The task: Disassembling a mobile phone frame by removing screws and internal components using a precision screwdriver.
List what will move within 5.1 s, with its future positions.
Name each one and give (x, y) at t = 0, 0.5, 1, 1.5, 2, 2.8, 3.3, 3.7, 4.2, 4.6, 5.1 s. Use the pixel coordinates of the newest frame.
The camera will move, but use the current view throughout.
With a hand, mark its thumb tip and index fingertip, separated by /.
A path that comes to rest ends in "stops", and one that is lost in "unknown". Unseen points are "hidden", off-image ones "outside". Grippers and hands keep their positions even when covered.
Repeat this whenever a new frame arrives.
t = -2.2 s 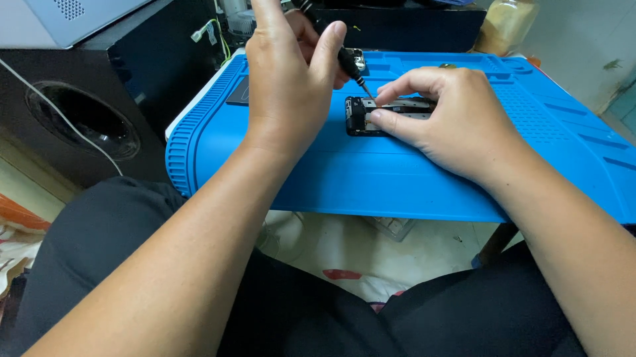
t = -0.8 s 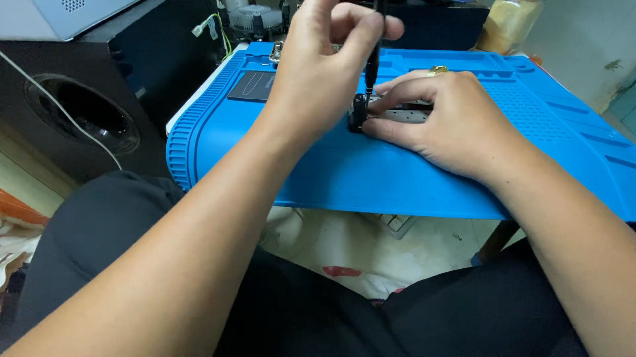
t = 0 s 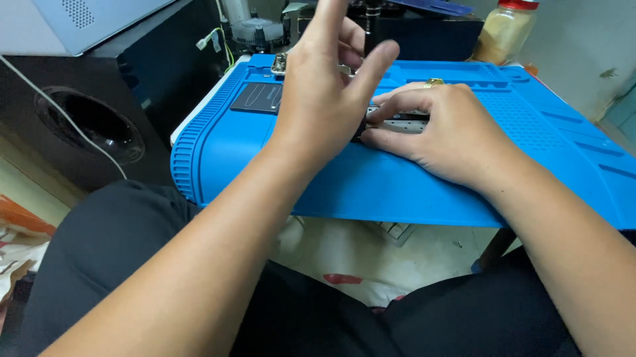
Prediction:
black precision screwdriver: (371, 42) (367, 40) (369, 61) (362, 48) (389, 27) (347, 56) (345, 71) (348, 72) (348, 71) (338, 53) (323, 42)
left hand: (391, 47)/(373, 1) (383, 44)/outside (366, 47)/outside (367, 55)/outside (397, 35)/(393, 3) (338, 41)/(316, 16) (337, 58)/(314, 28) (339, 59)/(316, 30) (339, 62)/(318, 29) (343, 43)/(316, 1) (337, 31)/outside
right hand: (364, 137)/(369, 130) (365, 136)/(366, 127) (365, 139)/(367, 124) (364, 136)/(366, 124) (361, 137)/(368, 119) (389, 99)/(397, 86) (386, 106)/(389, 100) (398, 103)/(395, 102) (401, 107)/(397, 103) (379, 115)/(385, 93) (363, 137)/(362, 114)

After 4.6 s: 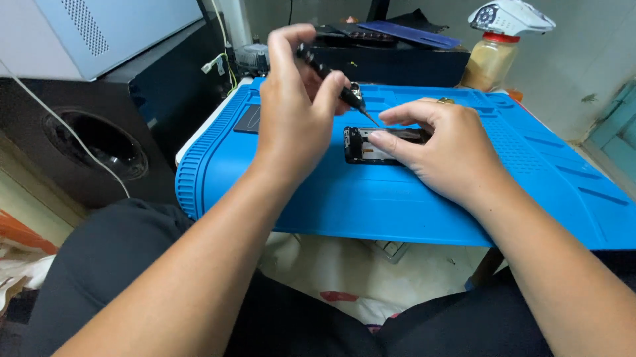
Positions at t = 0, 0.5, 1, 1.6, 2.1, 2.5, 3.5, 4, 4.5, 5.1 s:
black precision screwdriver: (336, 83) (322, 73) (332, 72) (355, 59) (354, 59) (359, 82) (365, 79) (366, 66) (395, 65) (352, 75)
left hand: (340, 75)/(316, 38) (335, 64)/(311, 26) (347, 72)/(325, 34) (364, 66)/(360, 38) (365, 64)/(361, 25) (356, 63)/(371, 23) (367, 91)/(385, 28) (374, 66)/(370, 60) (402, 64)/(397, 56) (347, 58)/(343, 61)
right hand: (373, 139)/(380, 118) (358, 160)/(358, 137) (359, 159)/(356, 138) (358, 160)/(358, 138) (360, 158)/(357, 138) (358, 160)/(356, 137) (358, 157)/(353, 140) (359, 159)/(356, 140) (366, 144)/(366, 140) (391, 124)/(397, 107)

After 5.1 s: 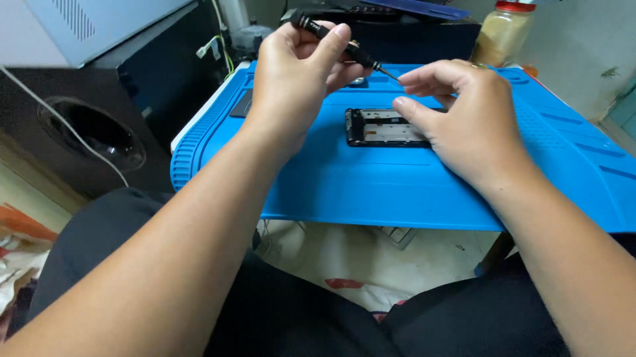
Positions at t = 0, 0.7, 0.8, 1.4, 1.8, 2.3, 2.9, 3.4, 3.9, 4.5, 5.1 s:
black precision screwdriver: (350, 50) (345, 63) (345, 63) (298, 60) (309, 61) (346, 76) (347, 76) (325, 66) (329, 61) (365, 54) (348, 66)
left hand: (344, 31)/(340, 35) (341, 42)/(337, 53) (341, 42)/(336, 51) (289, 38)/(272, 37) (300, 42)/(277, 35) (341, 60)/(316, 35) (346, 57)/(320, 32) (321, 31)/(294, 32) (342, 55)/outside (375, 61)/outside (362, 49)/(361, 9)
right hand: (393, 102)/(399, 84) (393, 100)/(397, 107) (392, 100)/(396, 106) (397, 93)/(394, 88) (389, 97)/(395, 105) (378, 113)/(394, 114) (379, 113)/(395, 116) (357, 146)/(366, 114) (359, 143)/(362, 120) stops

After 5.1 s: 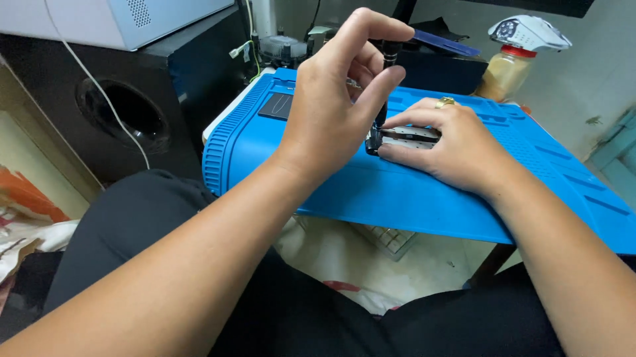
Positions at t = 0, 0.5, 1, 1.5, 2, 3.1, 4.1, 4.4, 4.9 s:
black precision screwdriver: (387, 81) (391, 78) (396, 83) (397, 78) (397, 80) (395, 75) (408, 70) (404, 67) (416, 50)
left hand: (399, 69)/(407, 36) (403, 67)/(412, 27) (388, 80)/(418, 26) (393, 82)/(418, 25) (397, 87)/(421, 27) (398, 83)/(419, 21) (418, 76)/(432, 29) (417, 73)/(423, 30) (420, 34)/outside
right hand: (379, 153)/(380, 129) (380, 151)/(380, 129) (381, 152)/(379, 132) (382, 153)/(379, 132) (381, 153)/(380, 132) (381, 155)/(380, 130) (447, 121)/(429, 118) (454, 118)/(431, 116) (466, 126)/(448, 104)

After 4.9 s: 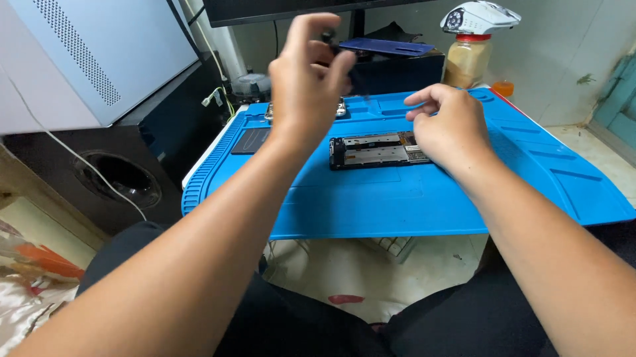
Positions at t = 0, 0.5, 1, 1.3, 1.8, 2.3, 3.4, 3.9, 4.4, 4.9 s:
black precision screwdriver: (350, 69) (357, 82) (347, 94) (355, 91) (335, 87) (338, 102) (307, 91) (275, 75) (278, 82) (297, 101)
opened phone frame: (390, 150) (390, 150) (390, 150) (390, 150) (390, 150) (390, 150) (379, 152) (403, 125) (404, 123) (359, 158)
left hand: (350, 55)/(338, 24) (355, 68)/(346, 44) (344, 80)/(333, 67) (352, 81)/(347, 65) (328, 74)/(312, 61) (328, 90)/(314, 78) (295, 80)/(279, 70) (256, 69)/(240, 57) (257, 72)/(239, 64) (289, 81)/(268, 66)
right hand: (427, 123)/(406, 105) (408, 108)/(403, 97) (419, 113)/(409, 100) (415, 111)/(408, 100) (377, 125)/(382, 115) (375, 126)/(384, 125) (413, 165)/(395, 112) (442, 118)/(417, 76) (387, 97)/(380, 74) (354, 165)/(347, 135)

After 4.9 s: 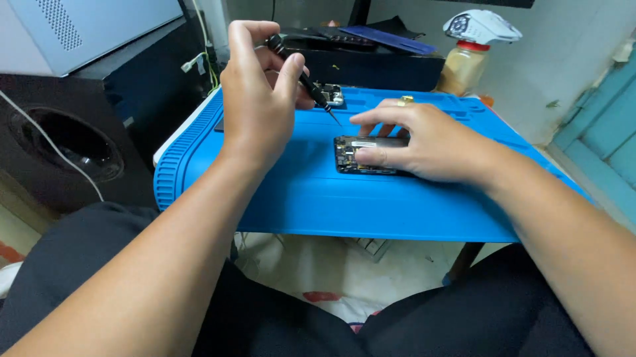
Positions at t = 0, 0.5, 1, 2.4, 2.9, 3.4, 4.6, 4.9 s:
black precision screwdriver: (305, 79) (332, 80) (349, 83) (336, 83) (342, 84) (347, 83) (356, 82) (357, 85)
left hand: (300, 55)/(279, 34) (333, 59)/(317, 31) (354, 65)/(349, 29) (335, 58)/(314, 40) (344, 54)/(335, 22) (355, 60)/(349, 28) (361, 53)/(369, 22) (360, 61)/(372, 23)
right hand: (357, 157)/(348, 125) (365, 164)/(359, 136) (365, 164)/(360, 136) (359, 135)/(366, 140) (371, 134)/(361, 134) stops

